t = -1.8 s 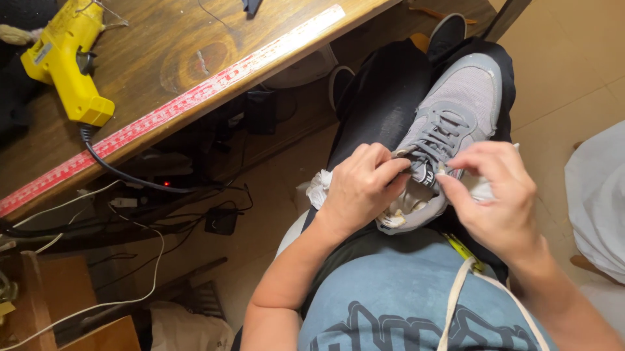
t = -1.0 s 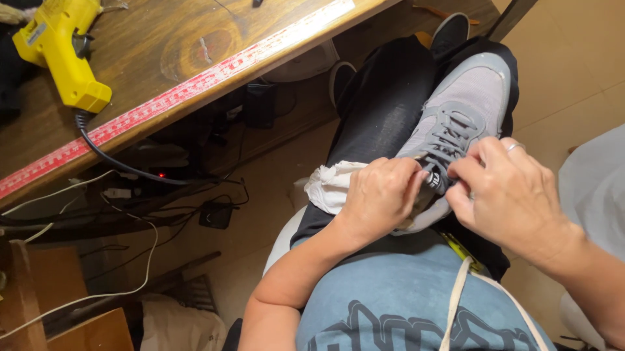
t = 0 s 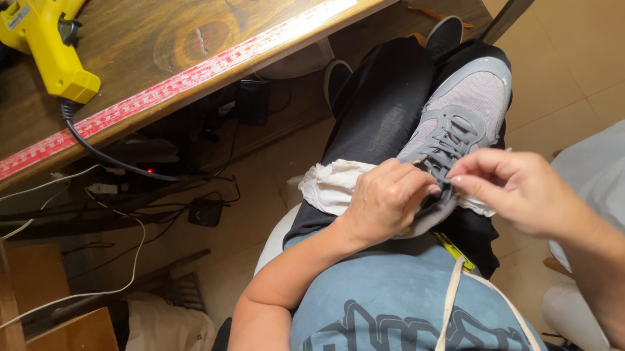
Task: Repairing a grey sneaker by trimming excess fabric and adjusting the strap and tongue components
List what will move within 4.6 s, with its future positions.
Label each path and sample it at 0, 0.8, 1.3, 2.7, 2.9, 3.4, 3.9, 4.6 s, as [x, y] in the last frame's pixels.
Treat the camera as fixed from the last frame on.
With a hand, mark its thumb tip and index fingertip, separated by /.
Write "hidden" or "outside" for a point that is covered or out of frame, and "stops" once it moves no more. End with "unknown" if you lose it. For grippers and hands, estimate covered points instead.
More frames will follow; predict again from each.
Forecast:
left hand: [433, 185]/[427, 183] [436, 165]/[433, 167] [428, 159]/[421, 161] [428, 160]/[415, 164] [430, 161]/[417, 165] [432, 166]/[422, 170] [427, 163]/[420, 165] [415, 172]/[410, 173]
right hand: [459, 181]/[452, 182] [443, 173]/[451, 170] [440, 159]/[437, 155] [442, 145]/[444, 143] [440, 148]/[439, 145] [442, 157]/[438, 151] [442, 157]/[427, 147] [441, 93]/[442, 100]

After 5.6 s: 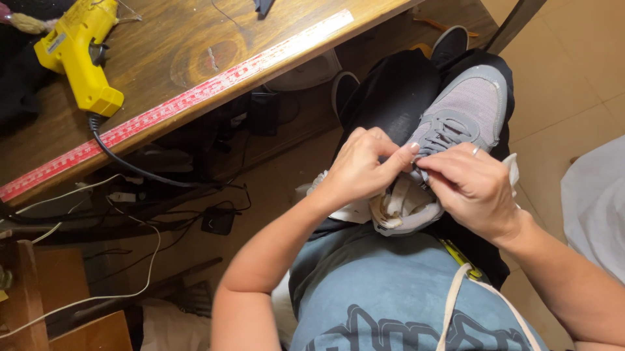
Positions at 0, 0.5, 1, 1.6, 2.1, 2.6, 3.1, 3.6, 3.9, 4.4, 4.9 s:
grey sneaker: [446, 147] [443, 147] [449, 148] [450, 149] [450, 147] [451, 145] [445, 146] [447, 146] [451, 146] [457, 148] [458, 158]
left hand: [415, 147]/[399, 171] [427, 158]/[417, 166] [435, 169]/[424, 160] [420, 149]/[422, 150] [424, 156]/[427, 155] [424, 149]/[424, 151] [410, 167]/[403, 175] [420, 165]/[415, 142] [415, 171]/[415, 141] [432, 157]/[425, 142] [404, 173]/[403, 170]
right hand: [427, 166]/[420, 163] [426, 174]/[411, 174] [431, 139]/[426, 137] [428, 142]/[422, 133] [439, 149]/[442, 147] [440, 148]/[440, 150] [450, 138]/[453, 145] [435, 168]/[430, 164] [436, 183]/[443, 168] [456, 187]/[460, 179] [450, 201]/[456, 197]

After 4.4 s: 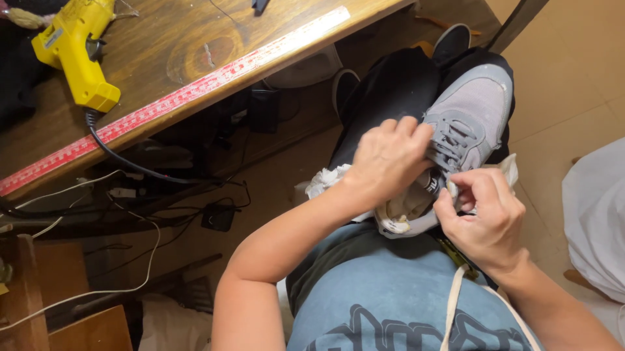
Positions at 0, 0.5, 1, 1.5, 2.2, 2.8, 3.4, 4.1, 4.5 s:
grey sneaker: [450, 150] [448, 161] [449, 206] [438, 212] [426, 212] stops
sewing needle with thread: hidden hidden hidden hidden hidden hidden outside [296, 17] [320, 65]
left hand: [428, 159]/[421, 143] [399, 174]/[398, 171] [415, 174]/[422, 169] [398, 181]/[402, 183] [352, 149]/[356, 142] [297, 88]/[233, 7] [224, 92]/[240, 79] [208, 71]/[172, 54] [305, 70]/[274, 37]
right hand: [450, 189]/[455, 181] [445, 203]/[450, 199] [435, 234]/[456, 207] [438, 218]/[444, 170] outside outside outside [242, 36]/[220, 20] [341, 65]/[330, 72]

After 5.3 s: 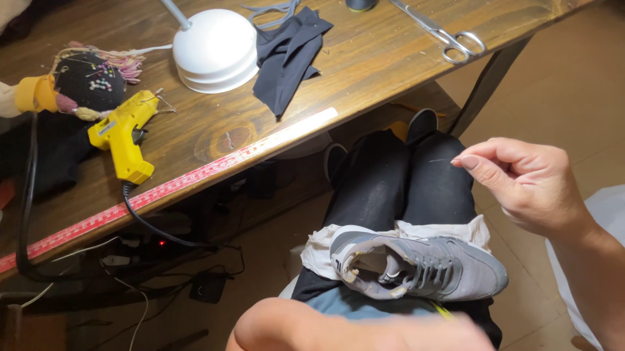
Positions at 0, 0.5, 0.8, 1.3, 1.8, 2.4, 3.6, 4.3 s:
sewing needle with thread: [441, 161] [451, 195] hidden hidden hidden [438, 232] hidden hidden
left hand: outside [448, 191]/[447, 188] [446, 211]/[445, 211] [446, 220]/[449, 221] [452, 247]/[429, 236] [440, 235]/[429, 229] [445, 234]/[448, 236] [449, 271]/[442, 284]
right hand: [468, 161]/[460, 164] [466, 190]/[456, 198] [458, 210]/[447, 208] [462, 229]/[455, 221] [442, 243]/[438, 239] [449, 238]/[445, 230] [523, 243]/[508, 265] [516, 234]/[499, 240]

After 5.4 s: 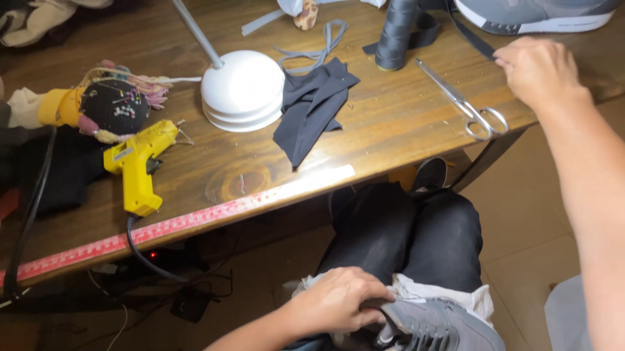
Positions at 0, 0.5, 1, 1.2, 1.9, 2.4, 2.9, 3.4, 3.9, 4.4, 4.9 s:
grey sneaker: [425, 330] [427, 320] [453, 284] [438, 286] [435, 285] [438, 281] [426, 284] [421, 275] [420, 277] [427, 278] [430, 279]
black elastic strap: [473, 38] [463, 151] [452, 289] outside [405, 312] [422, 303] [415, 259] [407, 249] [424, 255] [426, 258] [435, 261]
left hand: [381, 323]/[391, 298] [397, 322]/[389, 303] [396, 285]/[402, 274] [382, 295]/[388, 281] [407, 339]/[393, 311] [390, 289]/[385, 292] [387, 284]/[370, 268] [388, 276]/[397, 269] [393, 275]/[399, 266] [397, 282]/[403, 274] [399, 282]/[405, 270]

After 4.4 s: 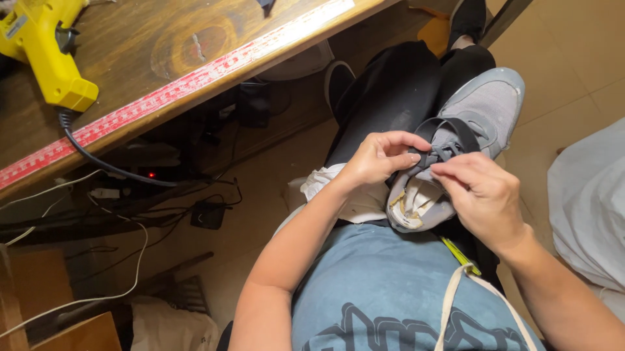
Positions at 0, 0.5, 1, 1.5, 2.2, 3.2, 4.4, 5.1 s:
sewing needle with thread: hidden [424, 205] [428, 194] [431, 184] [427, 180] [426, 179] hidden [440, 190]
left hand: [419, 158]/[426, 148] [420, 158]/[427, 145] [421, 175]/[421, 160] [420, 171]/[414, 160] [419, 169]/[409, 161] [419, 170]/[407, 157] [425, 172]/[427, 162] [424, 170]/[432, 160]
right hand: [437, 170]/[435, 167] [435, 187]/[438, 190] [439, 186]/[439, 189] [435, 189]/[435, 188] [432, 183]/[433, 183] [428, 181]/[434, 183] [468, 147]/[461, 156] [455, 193]/[454, 188]

